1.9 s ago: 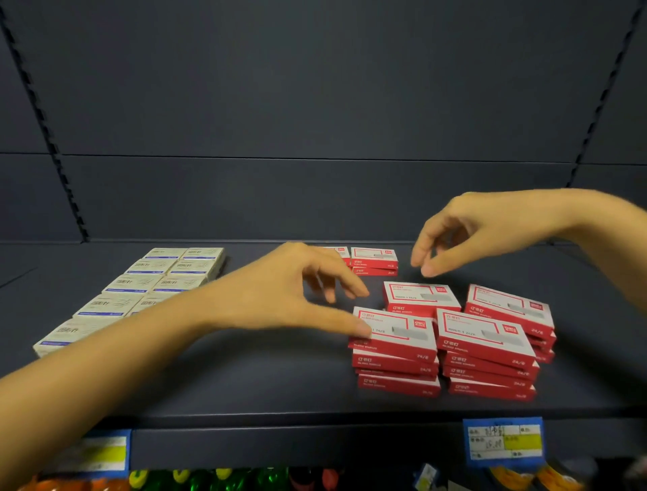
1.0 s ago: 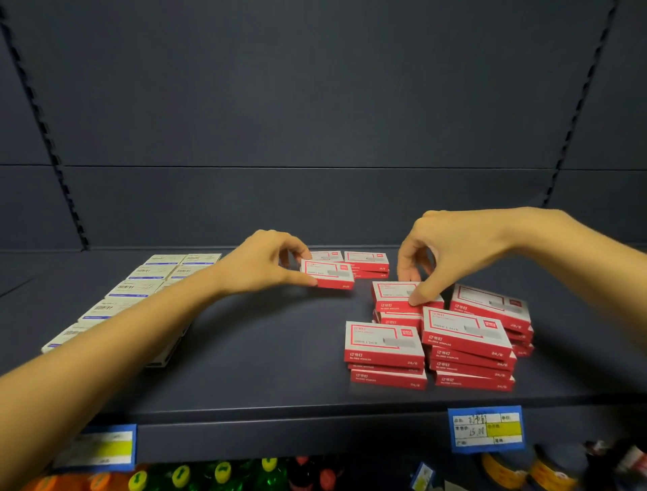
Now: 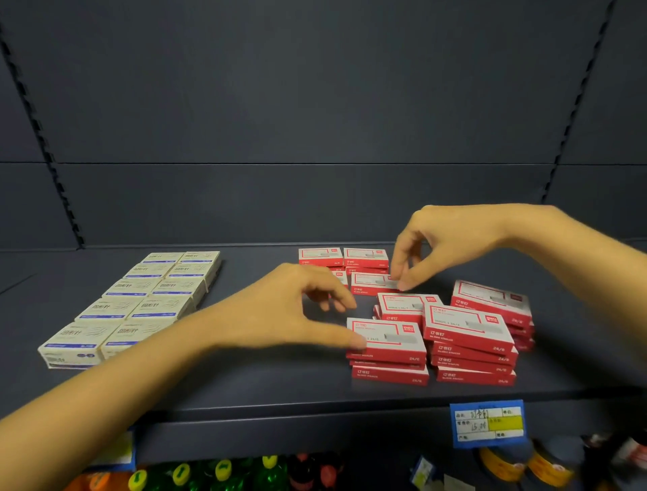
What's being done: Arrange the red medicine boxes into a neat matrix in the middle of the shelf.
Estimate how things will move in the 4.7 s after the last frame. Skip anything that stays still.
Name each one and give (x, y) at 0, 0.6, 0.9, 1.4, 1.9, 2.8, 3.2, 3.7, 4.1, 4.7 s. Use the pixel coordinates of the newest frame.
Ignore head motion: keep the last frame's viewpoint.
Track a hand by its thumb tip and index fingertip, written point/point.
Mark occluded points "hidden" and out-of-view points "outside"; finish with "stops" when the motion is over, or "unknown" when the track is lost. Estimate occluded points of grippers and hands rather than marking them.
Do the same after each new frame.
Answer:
red and white box: (386, 339) (321, 278) (320, 273) stops
red and white box: (388, 364) (388, 364) (388, 364) (388, 364) (383, 347) (319, 301) (323, 315) stops
red and white box: (390, 375) (390, 375) (390, 375) (390, 375) (390, 375) (390, 375) (389, 361) (360, 348) (314, 284) (320, 296)
red and white box: (408, 306) (404, 309) (400, 286) (375, 278) (370, 277) stops
red and white box: hidden hidden (400, 315) (400, 315) (399, 316) (374, 297) (373, 301) (373, 305) (374, 315) (374, 315)
red and white box: hidden hidden hidden hidden hidden (399, 329) (399, 329) (399, 329) (397, 331) (379, 295)
left hand: (363, 342)/(360, 313) (304, 293)/(306, 265) (310, 280)/(304, 262) (329, 275)/(325, 249) (372, 359)/(370, 331) (309, 310)/(303, 287) (374, 372)/(364, 332) (350, 361)/(339, 330) (302, 295)/(299, 274) (313, 304)/(300, 283)
right hand: (391, 282)/(386, 281) (394, 315)/(400, 300) (384, 296)/(392, 282) (359, 280)/(363, 263) (398, 311)/(395, 303) (358, 303)/(362, 282) (363, 304)/(359, 278) (378, 308)/(383, 303) (391, 345)/(395, 325) (362, 303)/(367, 284)

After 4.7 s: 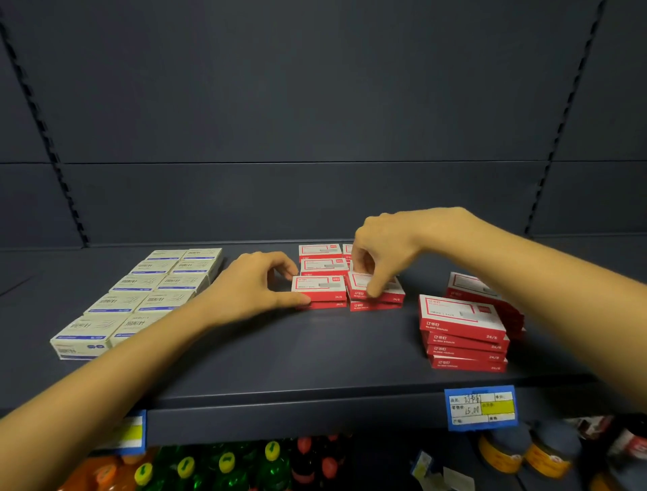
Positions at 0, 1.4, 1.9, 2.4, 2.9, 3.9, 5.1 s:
red and white box: (319, 288) (335, 291) stops
red and white box: (461, 317) (325, 330) (319, 324) (335, 324) (327, 338) stops
red and white box: (465, 341) (408, 282) (380, 318) (385, 322) (385, 322) (385, 322) hidden
red and white box: (465, 351) (465, 351) (465, 351) (467, 331) (533, 303) (387, 315) hidden
red and white box: hidden (469, 358) (469, 358) (469, 358) (472, 344) (322, 318) (324, 313)
red and white box: (469, 363) (469, 363) (469, 363) (469, 363) (469, 363) (469, 363) (459, 353)
red and white box: (475, 286) (475, 286) (475, 286) (475, 286) (475, 286) hidden (510, 294)
left hand: (313, 297)/(301, 278) (316, 338)/(310, 310) (310, 329)/(298, 302) (364, 328)/(358, 303) (454, 348)/(446, 313) (311, 330)/(307, 296) (463, 359)/(453, 318)
right hand: (361, 296)/(365, 277) (412, 292)/(408, 273) (381, 321)/(374, 295) (459, 358)/(438, 315) (528, 336)/(501, 289) (377, 323)/(373, 293) (514, 325)/(483, 279)

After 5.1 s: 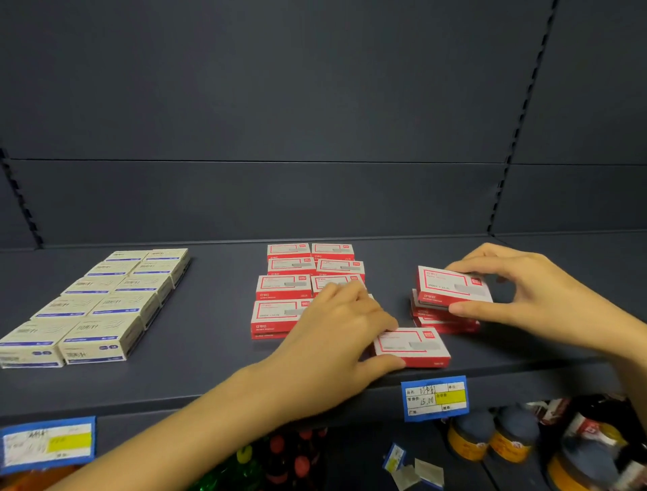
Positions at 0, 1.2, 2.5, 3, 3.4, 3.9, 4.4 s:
red and white box: (279, 314) (279, 314) (279, 314) (279, 314) (279, 314) (286, 307) (289, 304)
red and white box: (411, 346) (289, 362) (289, 362) (289, 362) (289, 362) (284, 363) (291, 357)
red and white box: (453, 288) (352, 359) stops
red and white box: (435, 313) (441, 303) (309, 320) (286, 344) (287, 340) (287, 335) (292, 330)
red and white box: (448, 326) (448, 326) (416, 295) (359, 341) (356, 337) (352, 331) (354, 327)
left hand: (415, 352)/(409, 313) (302, 324)/(311, 318) (301, 347)/(302, 300) (281, 370)/(270, 338) (288, 335)/(261, 271) (264, 273)/(297, 288) (261, 262)/(287, 283)
right hand: (461, 317)/(437, 274) (452, 324)/(432, 283) (430, 319)/(411, 279) (372, 358)/(357, 319) (382, 307)/(372, 263) (364, 276)/(336, 287) (362, 263)/(335, 280)

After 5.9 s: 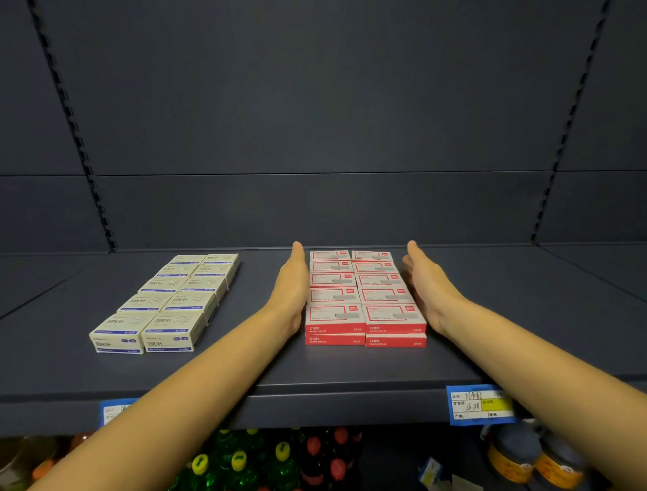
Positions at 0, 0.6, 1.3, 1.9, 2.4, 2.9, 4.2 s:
red and white box: (331, 266) (332, 265) (333, 269) (337, 269) (387, 275) stops
red and white box: (333, 279) (333, 280) (333, 283) (339, 282) (390, 289) (396, 291) (396, 291)
red and white box: (375, 267) (372, 265) (373, 268) (376, 268) (428, 274) (434, 276) (434, 276)
red and white box: (380, 280) (380, 280) (381, 283) (382, 281) (435, 288) (447, 290) (447, 290)
red and white box: (386, 296) (386, 297) (388, 300) (387, 298) (443, 306) (461, 308) (461, 308)
red and white box: (334, 295) (333, 297) (333, 300) (341, 297) (396, 307) (406, 309) (406, 309)
red and white box: (336, 340) (336, 340) (336, 340) (340, 344) (398, 354) (409, 361) (409, 361)
red and white box: (395, 341) (395, 341) (395, 341) (401, 343) (462, 353) (477, 360) (477, 360)
red and white box: (336, 317) (336, 317) (336, 317) (341, 321) (403, 331) (418, 333) (418, 333)
red and white box: (394, 318) (394, 318) (394, 318) (399, 320) (460, 331) (479, 333) (479, 333)
stack of two red and white boxes: (330, 255) (331, 254) (332, 258) (333, 258) (343, 264) (343, 264) (375, 263)
stack of two red and white boxes: (371, 256) (369, 255) (370, 258) (373, 258) (398, 259) (398, 259) (417, 260)
left hand: (301, 244)/(324, 256) (310, 228)/(329, 251) (313, 228)/(337, 250) (319, 258)/(348, 271) (369, 264)/(396, 278) (338, 248)/(354, 257) (363, 256)/(358, 247)
right hand: (406, 243)/(383, 259) (383, 237)/(376, 261) (377, 240)/(366, 258) (395, 260)/(378, 274) (444, 269)/(432, 287) (440, 251)/(427, 253) (410, 258)/(395, 257)

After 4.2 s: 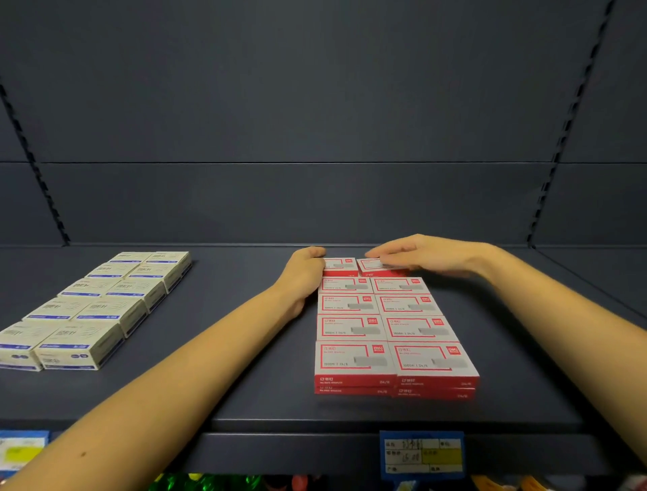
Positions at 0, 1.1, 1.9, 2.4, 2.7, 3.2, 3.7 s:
stack of two red and white boxes: (340, 266) (352, 270) (344, 269) stops
group of white and blue boxes: (101, 306) (101, 306) (101, 306) (107, 309) (111, 317) (134, 315) (130, 317)
left hand: (325, 258)/(324, 246) (340, 262)/(351, 264) (67, 229)/(91, 235) (85, 255)/(119, 273) (89, 260)/(116, 280) (109, 239)/(121, 262) (115, 244)/(114, 268)
right hand: (376, 262)/(360, 260) (382, 263)/(369, 261) (190, 235)/(216, 243) (143, 254)/(178, 254) (144, 261)/(176, 268) (150, 240)/(160, 251) (153, 251)/(171, 271)

